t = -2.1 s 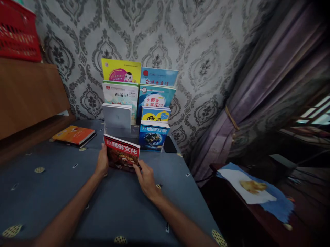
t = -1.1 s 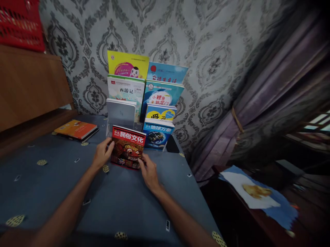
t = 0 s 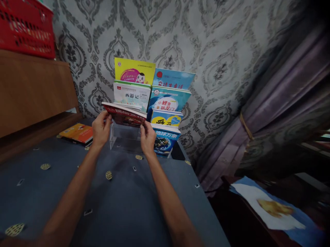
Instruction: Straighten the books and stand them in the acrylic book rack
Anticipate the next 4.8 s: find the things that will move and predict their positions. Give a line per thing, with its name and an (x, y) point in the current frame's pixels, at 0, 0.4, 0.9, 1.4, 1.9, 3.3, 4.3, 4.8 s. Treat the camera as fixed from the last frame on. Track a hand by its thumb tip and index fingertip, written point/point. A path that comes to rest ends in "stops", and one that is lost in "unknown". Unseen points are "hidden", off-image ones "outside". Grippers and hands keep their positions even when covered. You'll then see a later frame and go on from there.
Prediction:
red book with mask cover: (126, 117) (126, 118) (128, 119) (128, 120) (127, 122) stops
right hand: (142, 125)/(139, 121) (139, 127)/(137, 122) (138, 129)/(139, 120) (136, 131)/(140, 119) (135, 133)/(139, 123) stops

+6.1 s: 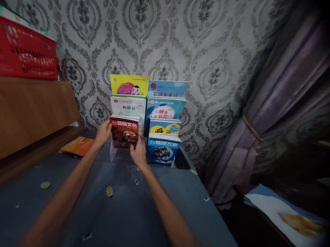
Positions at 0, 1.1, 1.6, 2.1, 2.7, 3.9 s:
left hand: (111, 124)/(114, 124) (115, 124)/(121, 115) (114, 125)/(119, 114) (105, 141)/(106, 134) (111, 129)/(115, 124) (113, 125)/(116, 126)
right hand: (132, 145)/(137, 134) (132, 145)/(137, 135) (127, 154)/(134, 139) (123, 197)/(121, 178) (125, 196)/(120, 181) (122, 195)/(120, 184)

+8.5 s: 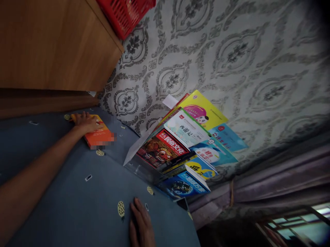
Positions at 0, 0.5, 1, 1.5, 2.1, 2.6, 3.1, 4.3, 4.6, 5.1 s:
orange and yellow paperback book: (95, 130) (95, 132) (95, 149) (97, 167) (108, 216) outside outside outside outside outside
left hand: (104, 125)/(96, 120) (104, 129)/(97, 122) (105, 141)/(100, 132) (105, 153)/(102, 141) (118, 193)/(115, 174) (139, 195)/(137, 184) (148, 208)/(145, 200) (162, 215)/(161, 209) (169, 217)/(169, 212) (168, 218)/(166, 209)
right hand: (131, 221)/(131, 204) (131, 223)/(132, 205) (130, 223)/(127, 204) (129, 225)/(126, 205) (138, 218)/(133, 201) (142, 208)/(139, 194) (140, 214)/(137, 197) (161, 228)/(160, 207) (174, 227)/(168, 213) (172, 221)/(168, 205)

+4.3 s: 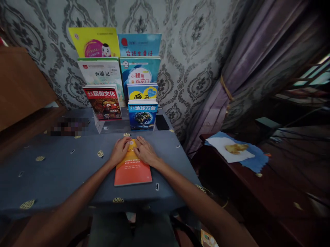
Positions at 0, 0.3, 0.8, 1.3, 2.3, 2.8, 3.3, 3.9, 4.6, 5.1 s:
orange and yellow paperback book: (133, 163) (141, 161) (141, 162) (141, 161) (139, 160) (141, 170) (139, 181) (142, 138) (140, 141) (136, 150)
left hand: (129, 142)/(132, 140) (137, 140)/(140, 138) (135, 141)/(138, 138) (135, 144)/(138, 139) (136, 146)/(139, 140) (136, 153)/(140, 147) (137, 157)/(140, 158) unknown
right hand: (134, 148)/(135, 140) (143, 144)/(142, 139) (146, 141)/(144, 135) (145, 144)/(145, 137) (141, 181)/(140, 162) (147, 198)/(137, 181) (148, 210)/(142, 191) (150, 139)/(150, 137) (149, 139)/(149, 142) (147, 142)/(146, 148)

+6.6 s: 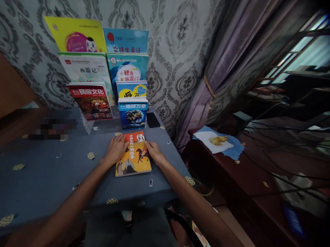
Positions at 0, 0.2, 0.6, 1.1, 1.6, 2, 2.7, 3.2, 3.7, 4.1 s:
orange and yellow paperback book: (133, 154) (133, 154) (133, 154) (132, 154) (133, 153) (133, 152) (133, 153) (133, 153) (129, 157) (123, 160)
left hand: (128, 142)/(127, 138) (134, 141)/(133, 136) (141, 139)/(142, 133) (142, 140)/(143, 134) (142, 148)/(145, 141) (142, 164)/(149, 157) (125, 165)/(130, 153) (124, 164)/(129, 154) (123, 154)/(126, 147) (127, 152)/(129, 146)
right hand: (143, 141)/(142, 148) (144, 139)/(142, 148) (144, 139)/(142, 147) (144, 137)/(141, 146) (146, 137)/(140, 144) (146, 137)/(140, 145) (127, 161)/(127, 151) (127, 190)/(132, 163) (123, 203)/(122, 182) (133, 145)/(127, 141)

